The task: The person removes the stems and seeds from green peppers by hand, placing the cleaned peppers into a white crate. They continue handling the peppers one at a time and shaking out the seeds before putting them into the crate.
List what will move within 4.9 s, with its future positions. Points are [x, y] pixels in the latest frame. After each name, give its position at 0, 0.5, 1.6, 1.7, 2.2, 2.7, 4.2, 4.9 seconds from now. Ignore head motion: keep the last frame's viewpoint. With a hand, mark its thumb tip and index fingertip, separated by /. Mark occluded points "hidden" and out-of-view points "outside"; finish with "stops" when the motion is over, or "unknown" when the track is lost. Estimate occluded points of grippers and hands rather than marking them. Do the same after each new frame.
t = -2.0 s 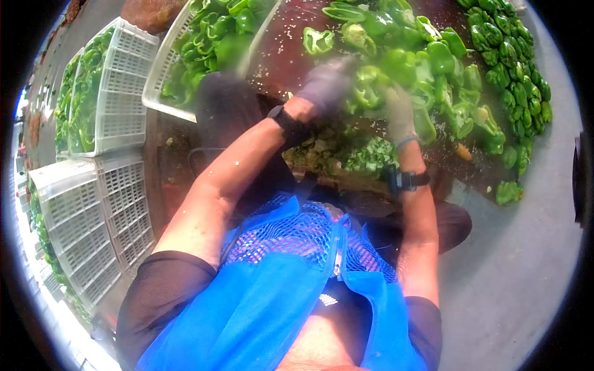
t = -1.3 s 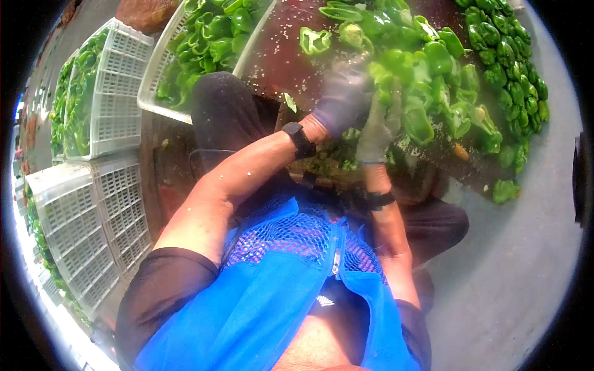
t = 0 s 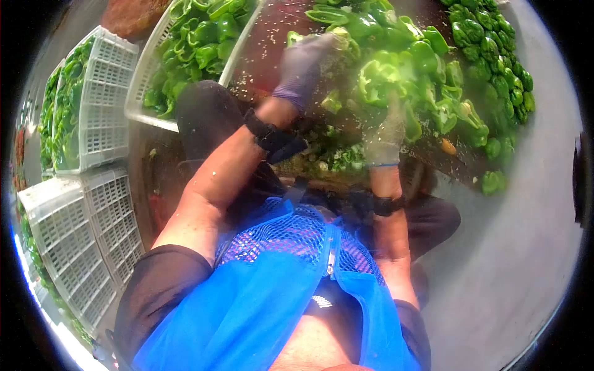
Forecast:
hollowed green pepper: [381, 82] [385, 79] [320, 35] [321, 32] [333, 30] [328, 34] [328, 35] [332, 40]
pale green pepper piece: [343, 43] [299, 47] stops
left hand: [331, 43]/[334, 43] [341, 40]/[354, 38] [309, 41]/[302, 34] [305, 42]/[299, 35] [281, 28]/[283, 15] [302, 36]/[288, 41] [291, 41]/[276, 34] [281, 28]/[279, 21]
right hand: [393, 88]/[392, 81] [403, 105]/[415, 82] [328, 34]/[325, 26] [327, 31]/[325, 26] [339, 35]/[331, 30] [336, 34]/[329, 31] [334, 36]/[338, 29] [342, 40]/[337, 37]

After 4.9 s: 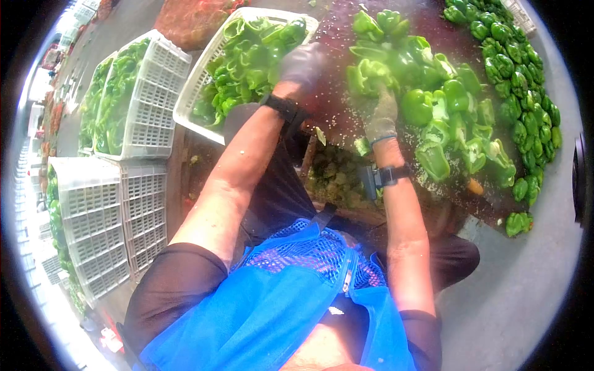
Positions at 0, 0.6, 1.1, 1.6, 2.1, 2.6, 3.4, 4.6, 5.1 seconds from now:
hollowed green pepper: [372, 77] [394, 73] [439, 55] [378, 30] [213, 44] hidden hidden hidden hidden
pale green pepper piece: [342, 82] [342, 82] [342, 82] [342, 82] [342, 82] [342, 82] [355, 75] hidden hidden
left hand: [327, 61]/[326, 54] [377, 61]/[381, 56] [368, 30]/outside [367, 44]/[370, 31] [205, 37]/[214, 37] [334, 33]/[336, 30] [361, 68]/[362, 67] [248, 50]/[247, 49] [350, 39]/[339, 34]
right hand: [382, 78]/[377, 74] [391, 84]/[383, 74] [436, 64]/[452, 47] [385, 44]/[400, 24] [218, 42]/[231, 26] [346, 72]/[343, 71] [370, 65]/[365, 65] [359, 48]/[358, 47] [384, 56]/[378, 55]

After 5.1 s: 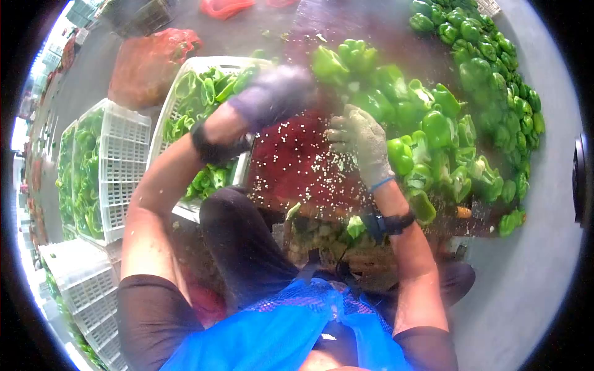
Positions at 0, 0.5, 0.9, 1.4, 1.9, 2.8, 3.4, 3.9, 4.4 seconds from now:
tapered light green pepper: [329, 66] [322, 68] [316, 94] hidden hidden hidden hidden hidden hidden
left hand: [310, 101]/[297, 95] [330, 87]/[328, 74] [330, 114]/[321, 94] [325, 100]/[320, 93] [359, 127]/[360, 123] [342, 177]/[339, 173] [335, 155]/[319, 133] [336, 149]/[333, 138] [360, 177]/[350, 172]
right hand: [353, 113]/[345, 108] [350, 107]/[346, 102] [334, 90]/[331, 96] [332, 109]/[339, 94] [348, 104]/[354, 95] [341, 138]/[333, 142] [342, 119]/[339, 113] [360, 130]/[364, 113] [374, 156]/[382, 139]

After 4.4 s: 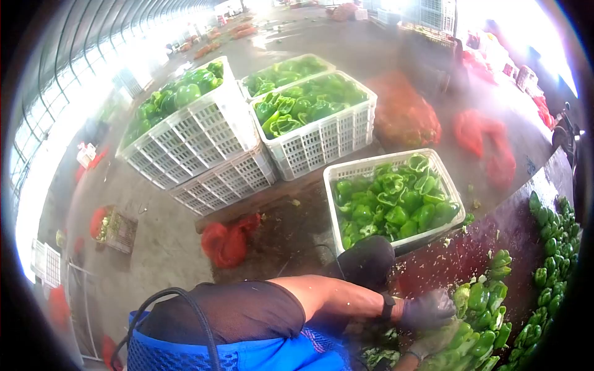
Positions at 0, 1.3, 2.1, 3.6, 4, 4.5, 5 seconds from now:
large green bell pepper: hidden [477, 297] [477, 297] [468, 298] [453, 301] [452, 301] [456, 298]
left hand: [445, 321]/[445, 313] [442, 310]/[438, 310] [440, 317]/[445, 304] [442, 308]/[456, 295] [452, 300]/[460, 297] [456, 289]/[462, 291] [461, 281]/[468, 282]
right hand: [449, 322]/[461, 319] [451, 315]/[451, 310] [453, 314]/[451, 305] [463, 297]/[466, 290] [479, 313]/[467, 293] [467, 315]/[467, 301] [472, 319]/[470, 301]

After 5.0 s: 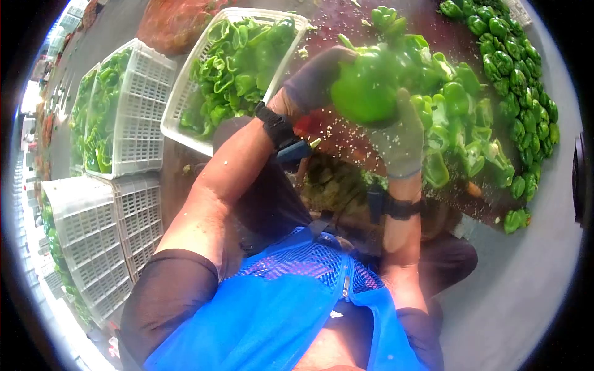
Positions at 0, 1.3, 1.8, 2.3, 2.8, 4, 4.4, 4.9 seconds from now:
large green bell pepper: [366, 88] [404, 91] [469, 95] [446, 89] [420, 107] [345, 83] [183, 56] [221, 45]
left hand: [348, 71]/[359, 64] [363, 73]/[367, 62] [358, 57]/[366, 55] [381, 83]/[391, 63] [402, 135]/[424, 70] [324, 105]/[340, 94] [189, 46]/[184, 44] [224, 52]/[223, 43]
right hand: [405, 95]/[382, 78] [415, 123]/[416, 100] [462, 126]/[479, 108] [436, 107]/[448, 96] [438, 117]/[426, 103] [486, 146]/[467, 122] [431, 150]/[411, 140] [395, 120]/[393, 113]

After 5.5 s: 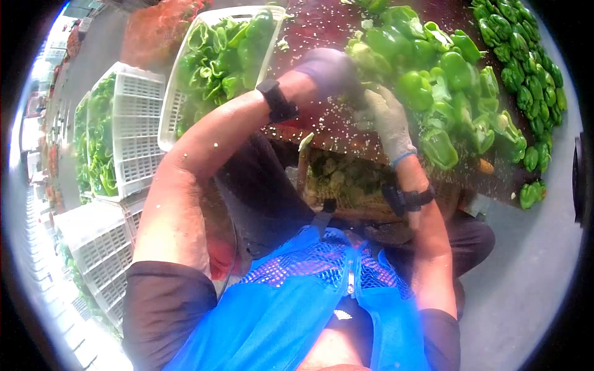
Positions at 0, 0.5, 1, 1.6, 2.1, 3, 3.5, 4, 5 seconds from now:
green pepper top with core: [357, 91] [381, 75] [372, 140] [391, 132] [363, 133] [379, 156] [396, 152] [411, 163] hidden
left hand: [355, 88]/[349, 80] [384, 77]/[382, 70] [362, 138]/[367, 124] [365, 140]/[374, 136] [355, 135]/[356, 126] [365, 152]/[373, 142] [370, 170]/[382, 153] [318, 130]/[329, 127] [363, 74]/[372, 66]
right hand: [370, 90]/[367, 88] [404, 76]/[387, 65] [391, 128]/[372, 117] [417, 128]/[404, 119] [375, 130]/[379, 112] [396, 143]/[375, 144] [405, 147]/[410, 134] [413, 156]/[409, 138] [419, 111]/[409, 97]

